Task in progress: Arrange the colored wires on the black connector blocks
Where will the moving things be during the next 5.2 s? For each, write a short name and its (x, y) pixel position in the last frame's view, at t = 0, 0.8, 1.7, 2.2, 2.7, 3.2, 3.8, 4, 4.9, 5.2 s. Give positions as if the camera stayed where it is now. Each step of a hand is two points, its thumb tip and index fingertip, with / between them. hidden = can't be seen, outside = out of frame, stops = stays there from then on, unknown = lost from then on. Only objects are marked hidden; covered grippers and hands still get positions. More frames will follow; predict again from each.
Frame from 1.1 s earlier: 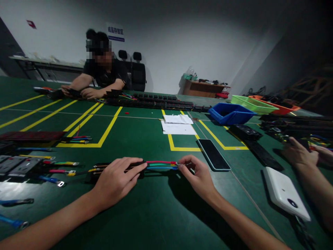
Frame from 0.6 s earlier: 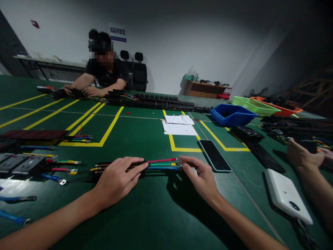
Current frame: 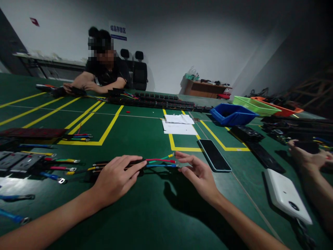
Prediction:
right hand: (181, 167)/(178, 162) (178, 167)/(173, 157) (181, 165)/(175, 156) (181, 166)/(176, 155) (181, 166)/(177, 163) (177, 167)/(175, 167) (175, 166)/(176, 166) (176, 166)/(176, 168) (180, 166)/(176, 156) (181, 166)/(177, 155)

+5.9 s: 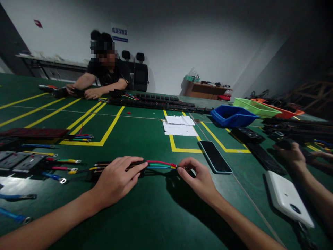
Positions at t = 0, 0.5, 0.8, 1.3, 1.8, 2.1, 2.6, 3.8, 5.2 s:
right hand: (179, 168)/(179, 169) (177, 169)/(174, 159) (177, 167)/(176, 166) (179, 166)/(178, 165) (178, 167)/(178, 164) (182, 165)/(179, 164) (185, 163)/(180, 166) (182, 162)/(179, 164) (181, 165)/(176, 162)

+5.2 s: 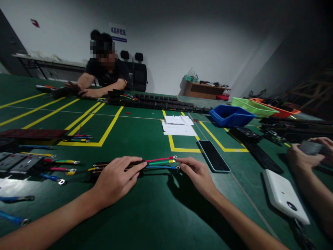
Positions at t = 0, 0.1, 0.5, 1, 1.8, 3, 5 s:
right hand: (180, 164)/(174, 162) (179, 166)/(174, 161) (180, 164)/(176, 167) (181, 164)/(178, 173) (181, 163)/(176, 157) (180, 164)/(176, 167) unknown

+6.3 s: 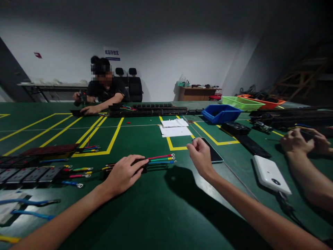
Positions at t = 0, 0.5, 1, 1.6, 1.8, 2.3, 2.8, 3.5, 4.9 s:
right hand: (188, 144)/(195, 149) (175, 161)/(181, 167) (173, 156)/(180, 164) (171, 155)/(168, 155) (169, 155)/(167, 156) (171, 152)/(170, 153) (170, 154)/(168, 155) (169, 155)/(167, 153) (170, 154)/(167, 149)

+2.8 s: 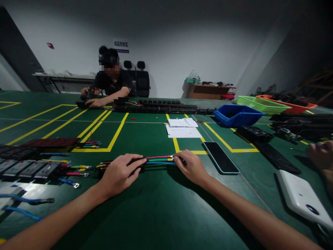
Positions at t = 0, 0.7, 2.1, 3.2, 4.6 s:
right hand: (176, 158)/(174, 159) (175, 159)/(172, 157) (176, 158)/(173, 152) (177, 158)/(174, 154) (175, 156)/(173, 159)

